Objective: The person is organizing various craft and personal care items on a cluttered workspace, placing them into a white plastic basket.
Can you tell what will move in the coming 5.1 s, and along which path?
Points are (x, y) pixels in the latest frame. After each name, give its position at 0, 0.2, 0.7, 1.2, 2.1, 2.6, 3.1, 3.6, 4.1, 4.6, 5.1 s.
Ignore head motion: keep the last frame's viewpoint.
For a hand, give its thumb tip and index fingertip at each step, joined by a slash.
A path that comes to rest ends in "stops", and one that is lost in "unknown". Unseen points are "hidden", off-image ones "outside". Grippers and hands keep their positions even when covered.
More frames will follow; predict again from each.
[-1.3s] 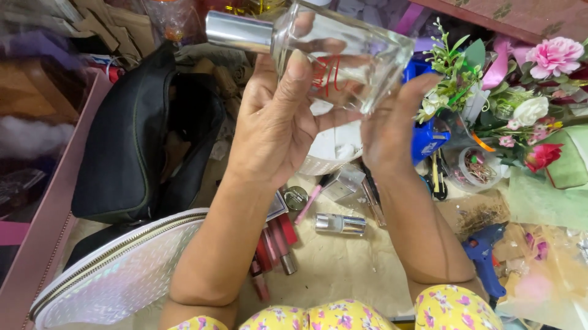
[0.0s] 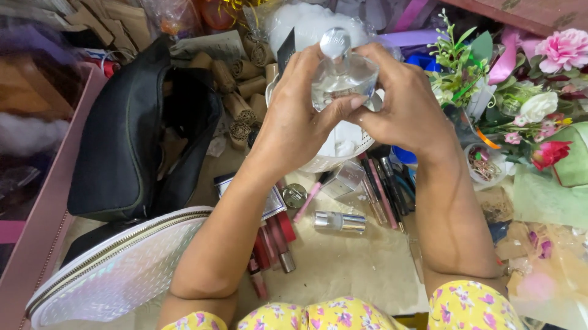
clear glass perfume bottle with silver cap: (344, 78) (364, 78) (398, 184) (380, 188) (423, 178) (491, 108) (444, 54) (354, 39) (347, 44) (328, 47) (326, 49)
left hand: (362, 97)/(340, 44) (370, 114)/(345, 33) outside/(386, 321) (355, 309)/(365, 255) unknown
right hand: (342, 104)/(344, 58) (356, 104)/(364, 72) (390, 193)/(396, 180) (367, 199)/(383, 184) (406, 192)/(417, 168) (475, 124)/(491, 101) (429, 67)/(442, 48) (345, 55)/(357, 31) (340, 61)/(345, 27) (323, 63)/(322, 31) (320, 65)/(319, 36)

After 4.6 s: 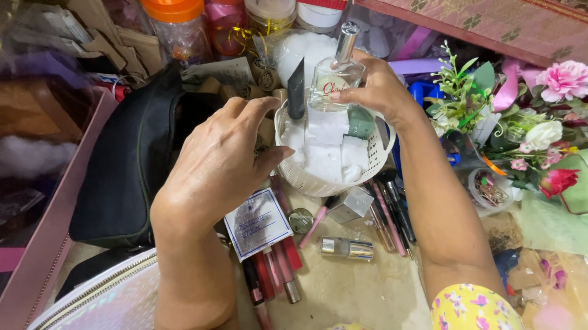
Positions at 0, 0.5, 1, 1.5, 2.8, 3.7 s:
left hand: (283, 154)/(275, 98) (318, 160)/(315, 117) (353, 164)/(334, 135) (348, 168)/(332, 139) (347, 167)/(333, 138) (348, 174)/(331, 149)
right hand: (331, 96)/(330, 66) (329, 98)/(327, 71) (330, 96)/(326, 70) (334, 87)/(330, 57) (333, 88)/(329, 54) (342, 89)/(348, 37)

